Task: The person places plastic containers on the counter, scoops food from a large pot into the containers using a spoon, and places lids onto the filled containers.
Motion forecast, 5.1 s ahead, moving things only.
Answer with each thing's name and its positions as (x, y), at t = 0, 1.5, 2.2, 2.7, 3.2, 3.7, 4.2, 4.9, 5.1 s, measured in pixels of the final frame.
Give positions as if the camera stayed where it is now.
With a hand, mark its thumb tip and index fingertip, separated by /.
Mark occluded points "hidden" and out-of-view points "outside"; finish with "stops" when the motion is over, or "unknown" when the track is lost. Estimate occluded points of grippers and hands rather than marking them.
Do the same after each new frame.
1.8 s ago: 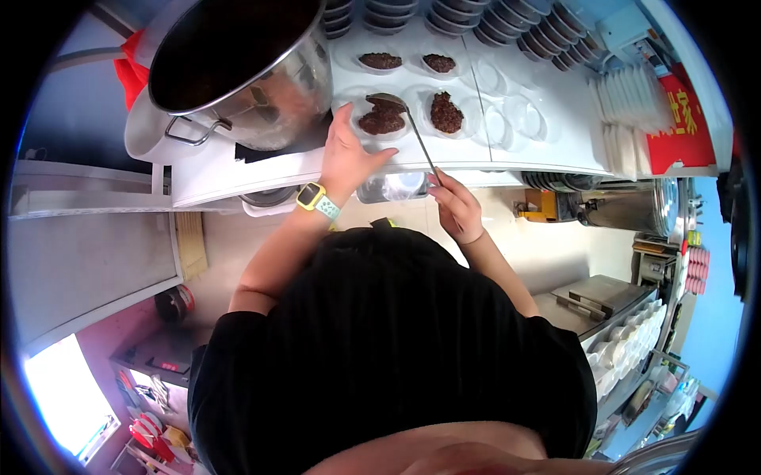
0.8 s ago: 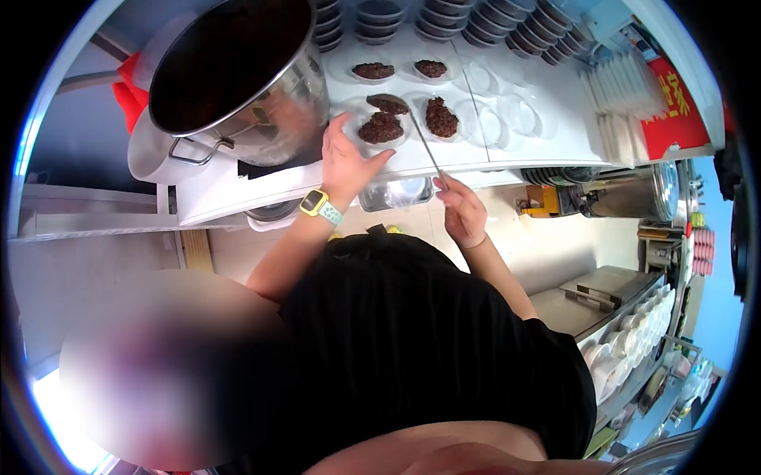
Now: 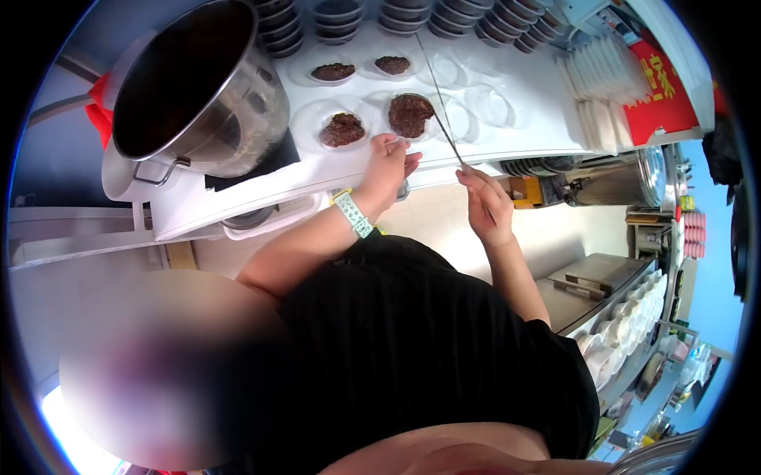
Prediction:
long-handled metal spoon: (446, 135) (482, 122) (486, 85) (497, 81) (427, 68) (427, 73) (450, 64) (165, 69) (159, 75)
left hand: (401, 142)/(398, 139) (403, 138)/(403, 139) (400, 139)/(399, 140) (397, 138)/(397, 140) (389, 152)/(384, 147) (361, 170)/(365, 169) (238, 203)/(240, 197) (212, 193)/(171, 168) (211, 193)/(169, 171)
right hand: (472, 183)/(465, 176) (530, 144)/(517, 140) (497, 120)/(492, 112) (514, 111)/(509, 105) (443, 99)/(437, 92) (450, 102)/(445, 96) (504, 89)/(490, 84) (152, 86)/(162, 86) (137, 106)/(147, 103)

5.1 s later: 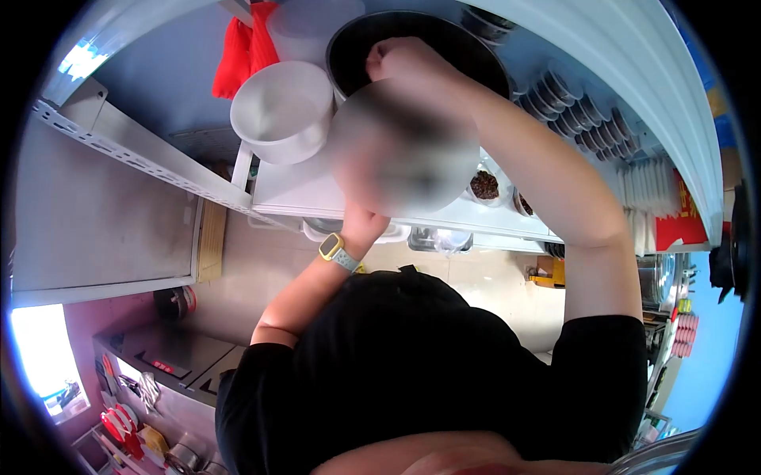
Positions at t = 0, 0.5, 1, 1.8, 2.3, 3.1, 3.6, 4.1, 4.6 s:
long-handled metal spoon: (437, 64) (450, 79) (499, 96) (590, 195) (594, 195) (601, 204) (561, 161) (435, 73) (471, 90)
left hand: (388, 194)/(364, 151) (385, 193)/(357, 149) (384, 199)/(363, 165) (517, 251)/(522, 252) (512, 246)/(517, 248) (486, 245)/(492, 247) (413, 240)/(422, 240) (361, 236)/(368, 236) (364, 229)/(371, 230)
right hand: (367, 65)/(372, 69) (449, 58)/(436, 67) (578, 116)/(557, 110) (585, 222)/(586, 213) (587, 230)/(589, 223) (618, 225)/(611, 220) (616, 163)/(605, 154) (412, 84)/(409, 85) (489, 60)/(480, 83)

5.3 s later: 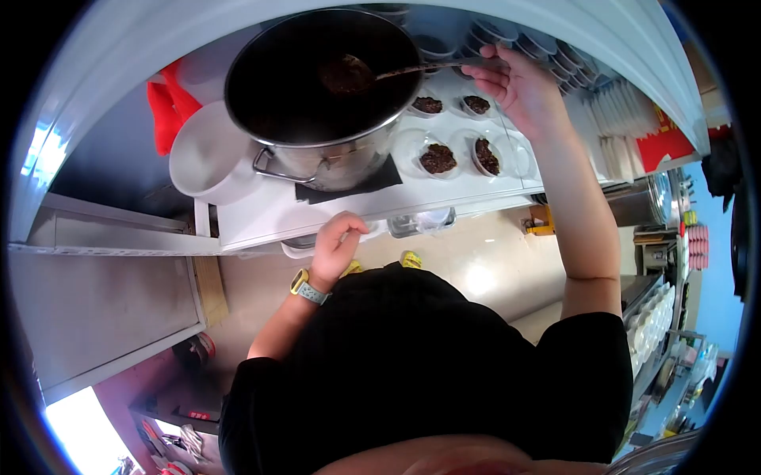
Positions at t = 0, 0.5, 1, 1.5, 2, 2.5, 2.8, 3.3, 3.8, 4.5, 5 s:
long-handled metal spoon: (419, 68) (443, 61) (512, 72) (567, 193) (553, 192) (557, 191) (562, 184) (559, 181) (562, 177) (568, 179) (542, 124)
left hand: (356, 231)/(362, 231) (398, 222)/(404, 223) (411, 219)/(420, 219) (521, 229)/(535, 211) (533, 210)/(545, 184) (535, 202)/(545, 178) (534, 201)/(545, 178) (535, 201)/(546, 176) (533, 202)/(542, 175) (520, 229)/(528, 225) (401, 234)/(416, 228)
right hand: (502, 45)/(482, 53) (520, 49)/(501, 53) (592, 92)/(578, 89) (571, 226)/(568, 221) (553, 228)/(554, 221) (558, 224)/(558, 219) (567, 222)/(564, 218) (564, 217)/(561, 213) (565, 214)/(563, 210) (593, 206)/(584, 200) (590, 161)/(582, 154)

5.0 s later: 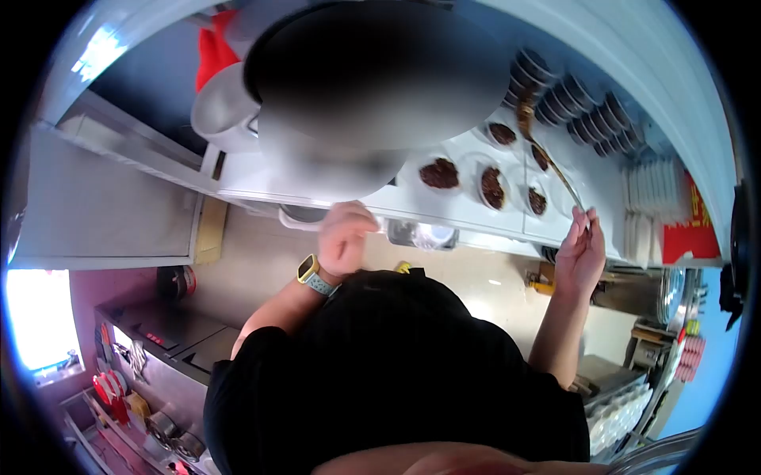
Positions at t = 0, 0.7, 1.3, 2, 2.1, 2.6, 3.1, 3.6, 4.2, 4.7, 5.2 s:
long-handled metal spoon: (555, 169) (313, 66) (327, 54) (406, 82) (411, 84) (592, 133) (606, 188) (605, 190) (602, 187) (603, 184) (607, 183)
left hand: (362, 230)/(377, 229) (321, 177)/(285, 137) (320, 173)/(288, 139) (328, 209)/(328, 197) (337, 214)/(340, 205) (431, 234)/(440, 233) (492, 250)/(501, 251) (490, 254)/(500, 254) (489, 257)/(497, 257) (485, 257)/(492, 257) (483, 257)/(491, 258)
right hand: (597, 224)/(589, 214) (289, 82)/(296, 84) (336, 13)/(344, 38) (490, 69)/(471, 74) (495, 74)/(473, 79) (650, 170)/(640, 163) (611, 208)/(609, 203) (602, 215)/(602, 209) (599, 206)/(600, 201) stops

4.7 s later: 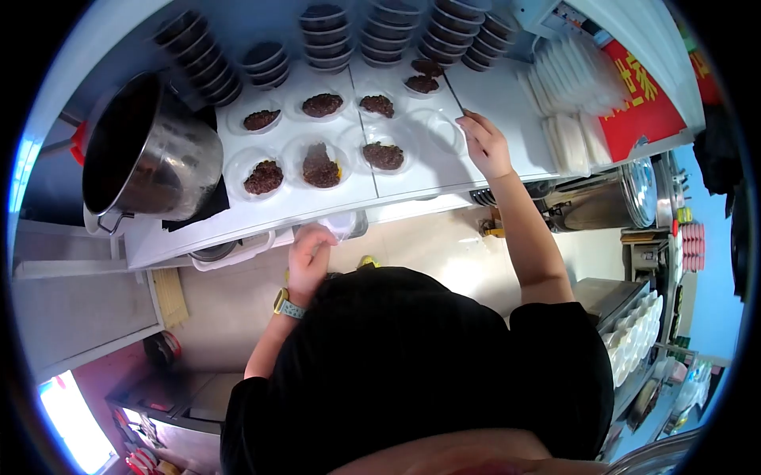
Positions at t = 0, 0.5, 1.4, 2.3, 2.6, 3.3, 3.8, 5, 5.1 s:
long-handled metal spoon: (455, 97) (460, 93) (238, 81) (92, 171) (85, 152) (134, 138) (139, 138) (473, 165) (474, 166)
left hand: (324, 244)/(329, 242) (320, 245)/(326, 244) (184, 260)/(174, 253) (161, 228)/(133, 216) (162, 229)/(135, 216) (166, 229)/(137, 214) (167, 231)/(139, 216) (421, 225)/(436, 206) (437, 215)/(454, 190)
right hand: (466, 127)/(460, 120) (473, 125)/(468, 118) (329, 42)/(300, 49) (89, 190)/(97, 188) (79, 172)/(91, 173) (142, 93)/(146, 100) (159, 99)/(159, 109) (480, 206)/(477, 200) (477, 211)/(475, 205)

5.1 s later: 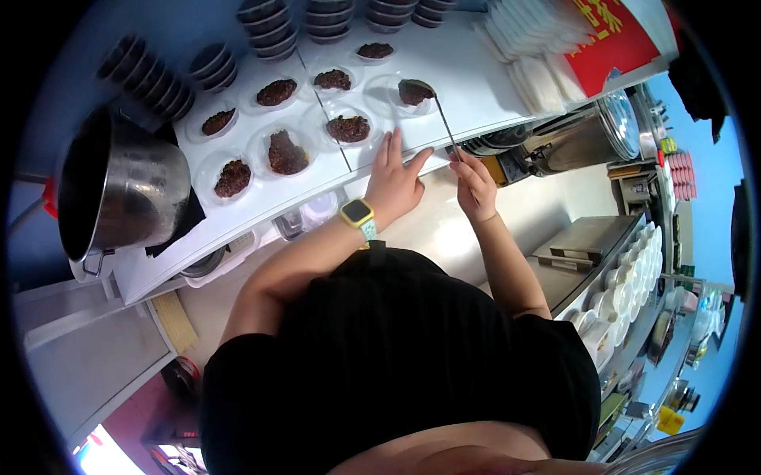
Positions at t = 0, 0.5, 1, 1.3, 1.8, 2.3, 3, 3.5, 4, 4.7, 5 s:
long-handled metal spoon: (445, 121) (444, 123) (446, 126) (450, 126) (444, 117) (447, 111) (457, 108) (461, 98) (97, 156) hidden hidden
left hand: (416, 178)/(429, 150) (425, 150)/(435, 121) (426, 147)/(435, 119) (427, 146)/(434, 118) (426, 148)/(434, 118) (425, 147)/(433, 118) (396, 203)/(412, 194) (292, 256)/(304, 249) (145, 286)/(125, 290) (151, 257)/(131, 253) (151, 257)/(133, 253)
right hand: (457, 167)/(454, 161) (459, 168)/(456, 162) (467, 175)/(463, 170) (465, 171)/(460, 166) (461, 159)/(456, 154) (460, 154)/(455, 148) (482, 150)/(474, 139) (511, 135)/(501, 130) (108, 135)/(115, 134) (67, 205)/(72, 197) (66, 196)/(70, 186)

